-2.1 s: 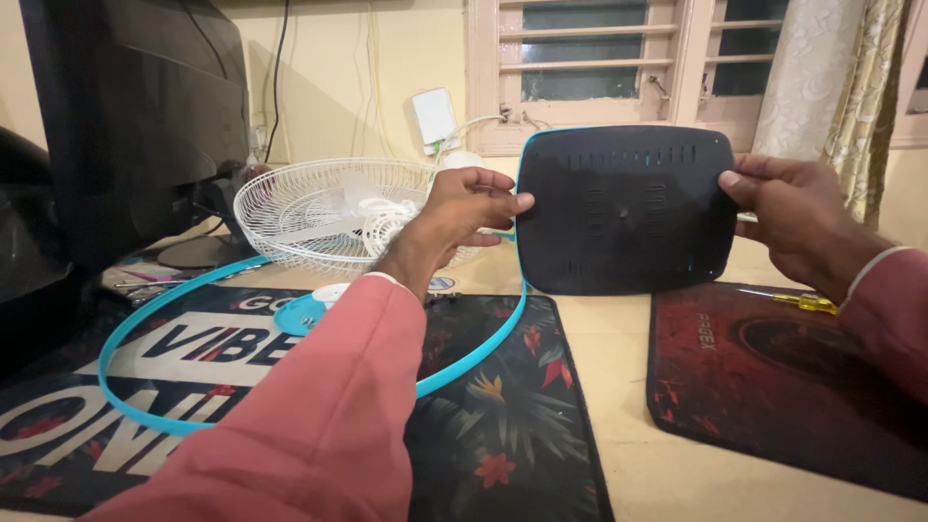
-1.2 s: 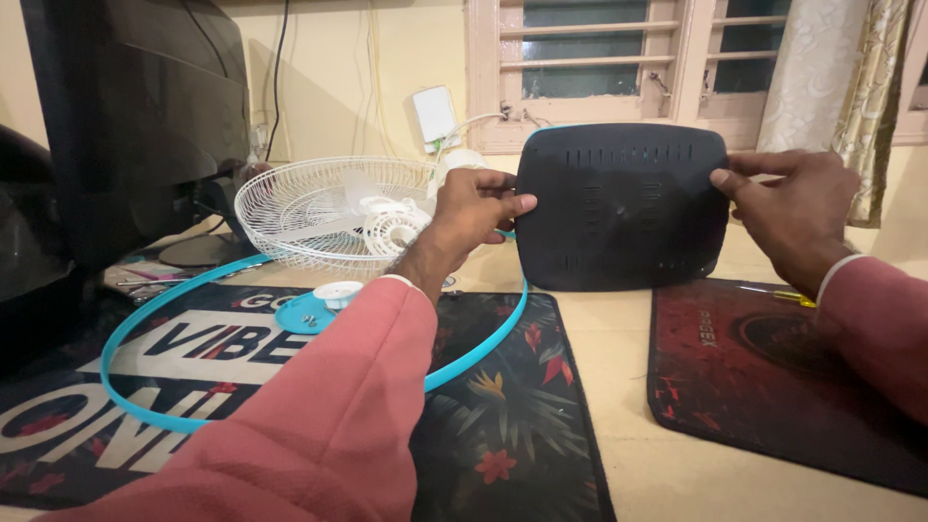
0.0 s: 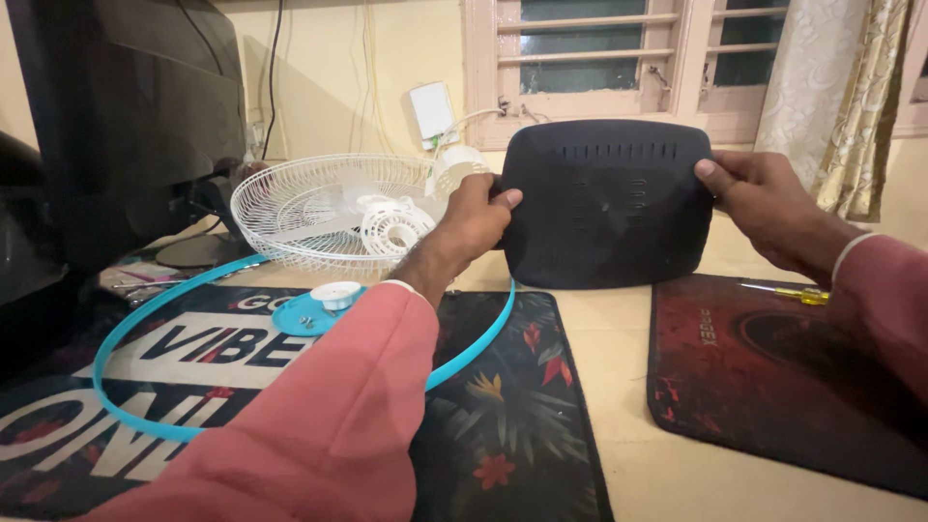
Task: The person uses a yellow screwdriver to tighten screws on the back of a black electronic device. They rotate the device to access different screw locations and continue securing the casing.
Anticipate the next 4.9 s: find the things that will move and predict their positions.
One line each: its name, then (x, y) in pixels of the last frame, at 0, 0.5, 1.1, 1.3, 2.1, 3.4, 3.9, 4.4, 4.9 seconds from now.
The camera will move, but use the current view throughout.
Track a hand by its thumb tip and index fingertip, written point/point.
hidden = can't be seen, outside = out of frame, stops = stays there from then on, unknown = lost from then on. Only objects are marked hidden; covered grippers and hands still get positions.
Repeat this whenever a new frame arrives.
left hand: (516, 193)/(506, 194) (545, 232)/(528, 201) (546, 228)/(536, 207) (558, 277)/(545, 244) (537, 261)/(521, 255) (534, 250)/(523, 257) (534, 251)/(519, 253) (532, 254)/(521, 227) (532, 256)/(523, 219)
right hand: (702, 165)/(681, 168) (707, 168)/(688, 169) (716, 172)/(702, 172) (705, 180)/(694, 176) (705, 181)/(696, 167) (696, 244)/(684, 199) (699, 246)/(690, 207) (718, 169)/(698, 172) (718, 169)/(699, 170)

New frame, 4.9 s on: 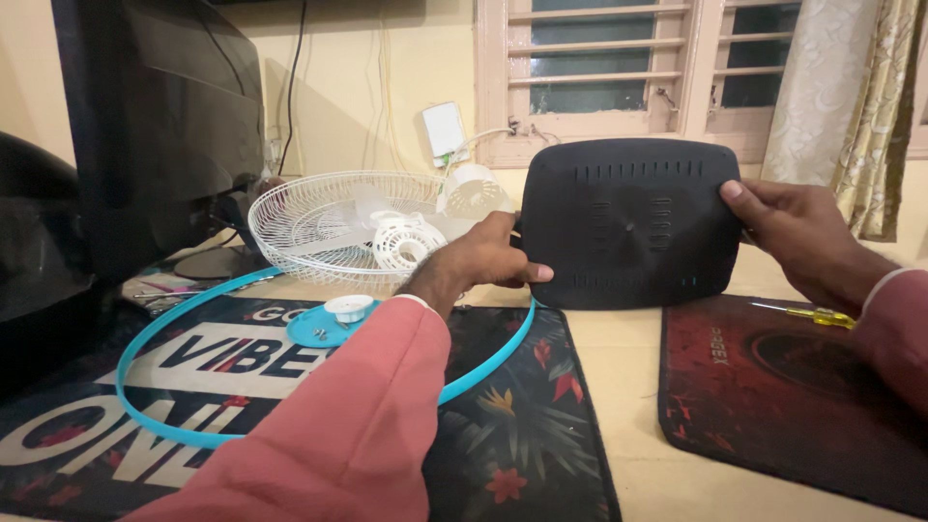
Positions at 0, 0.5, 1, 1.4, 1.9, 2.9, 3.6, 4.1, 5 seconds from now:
left hand: (546, 273)/(537, 237) (559, 215)/(538, 206) (559, 213)/(543, 202) (559, 214)/(544, 200) (564, 168)/(525, 177) (554, 259)/(546, 244) (551, 299)/(519, 251) (542, 288)/(515, 254) (459, 306)/(475, 293)
right hand: (732, 189)/(712, 189) (687, 190)/(715, 168) (681, 203)/(639, 211) (651, 210)/(650, 221) (703, 148)/(689, 155) (707, 255)/(703, 230) (711, 303)/(704, 264) (700, 302)/(697, 253) (743, 256)/(723, 223)

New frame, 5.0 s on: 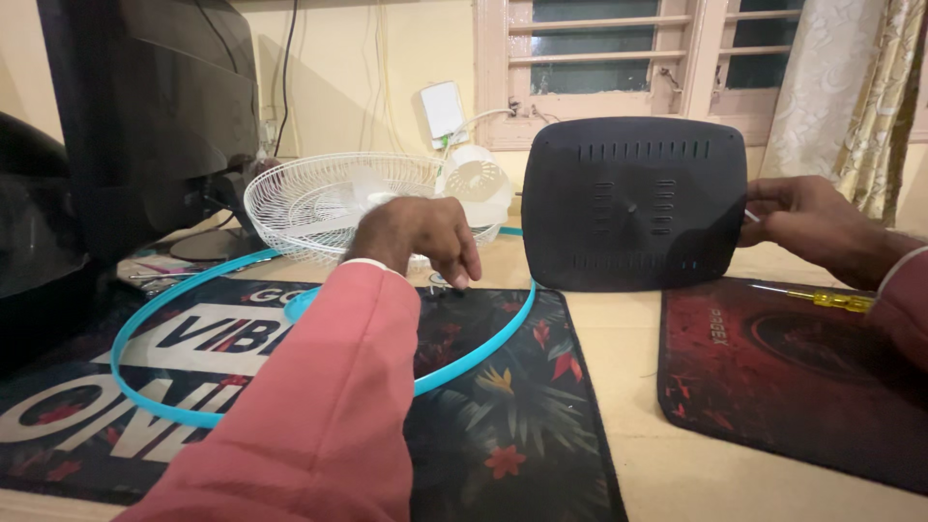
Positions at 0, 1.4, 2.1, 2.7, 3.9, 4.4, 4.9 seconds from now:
yellow screwdriver: (828, 299) (828, 299) (828, 299) (828, 299) (828, 299) (828, 299) (841, 244)
small metal screw: hidden (567, 160) (543, 148) (543, 146) (551, 140) hidden hidden
left hand: (457, 288)/(474, 275) (555, 155)/(547, 140) (536, 153)/(539, 131) (535, 153)/(538, 130) (541, 142)/(532, 129) (537, 146)/(532, 140) (545, 135)/(541, 144)
right hand: (747, 238)/(727, 204) (581, 164)/(573, 160) (550, 146)/(554, 141) (555, 133)/(562, 133) (556, 143)/(577, 155) (791, 238)/(802, 239) (838, 242)/(831, 261)

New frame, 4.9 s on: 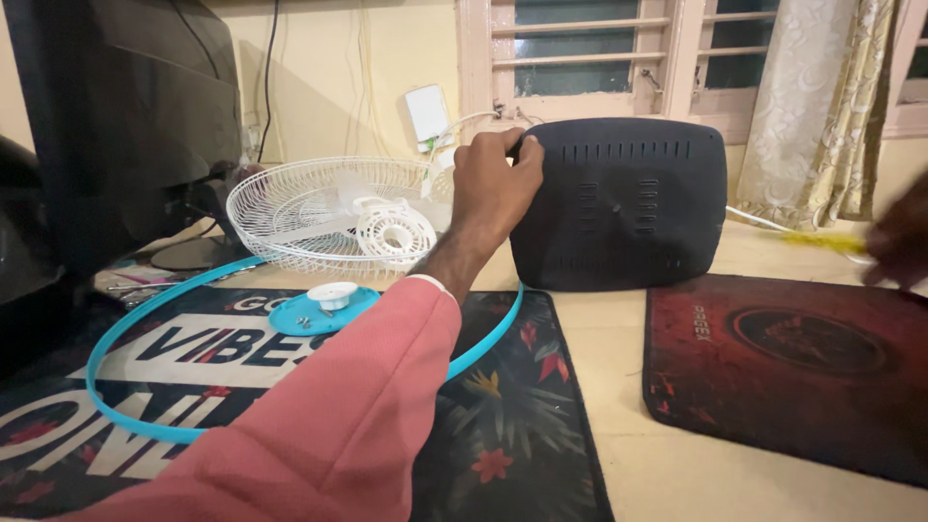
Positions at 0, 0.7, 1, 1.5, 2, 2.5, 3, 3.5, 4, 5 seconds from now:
yellow screwdriver: (819, 242) (585, 172) (579, 163) (576, 160) (574, 165) (565, 154) (571, 152) (545, 152) (557, 159) (574, 168)
left hand: (532, 138)/(528, 146) (536, 140)/(527, 126) (532, 145)/(526, 129) stops
right hand: (818, 241)/(812, 260) (595, 177)/(600, 188) (586, 167)/(595, 187) (586, 162)/(594, 182) (580, 172)/(597, 179) (564, 161)/(592, 179) (581, 130)/(580, 155) (550, 166)/(580, 159) (552, 140)/(561, 156) (562, 146)/(554, 174)

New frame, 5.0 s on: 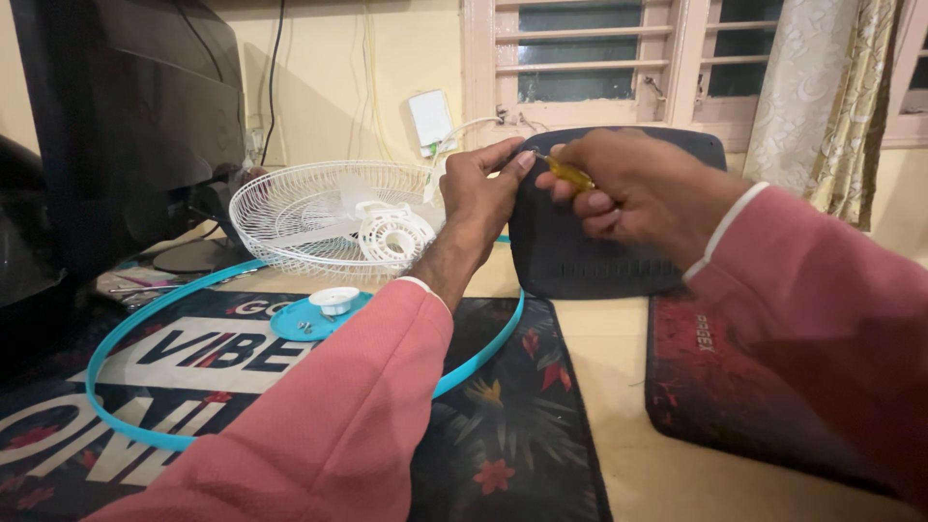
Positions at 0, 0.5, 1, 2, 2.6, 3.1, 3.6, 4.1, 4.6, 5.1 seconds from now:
yellow screwdriver: (570, 174) (579, 177) (560, 163) (545, 155) (560, 158) (550, 157) (539, 155) hidden hidden hidden
right hand: (559, 152)/(550, 180) (576, 154)/(568, 186) (567, 167)/(586, 185) (555, 156)/(582, 192) (563, 145)/(562, 165) (537, 160)/(542, 172) (548, 163)/(568, 159) (548, 159)/(561, 147) (544, 160)/(543, 159) (540, 157)/(573, 149)

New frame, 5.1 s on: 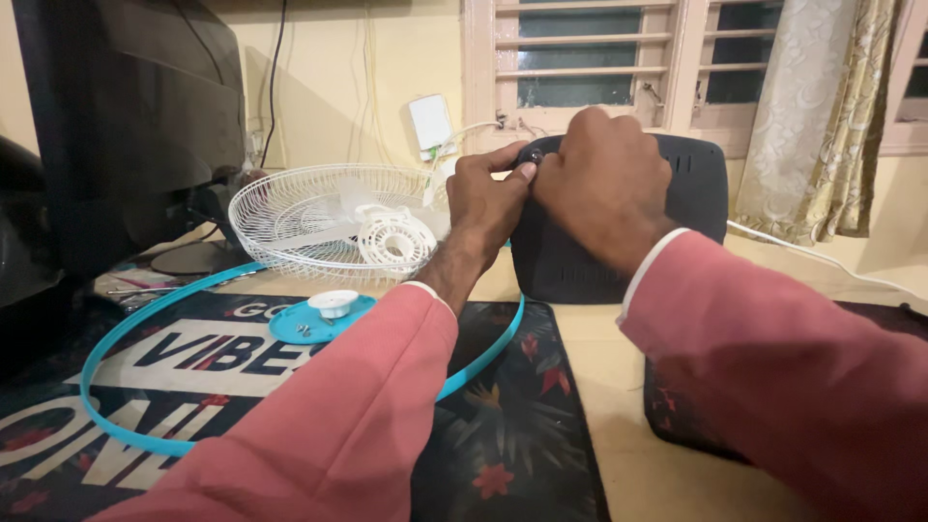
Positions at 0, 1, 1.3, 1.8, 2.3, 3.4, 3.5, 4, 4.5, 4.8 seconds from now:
right hand: (546, 163)/(578, 155) (552, 168)/(572, 178) (556, 165)/(574, 176) (555, 165)/(570, 178) (554, 159)/(576, 148) (552, 140)/(582, 141) (549, 145)/(557, 151) (554, 144)/(581, 147) (550, 163)/(566, 154) (547, 166)/(577, 150)

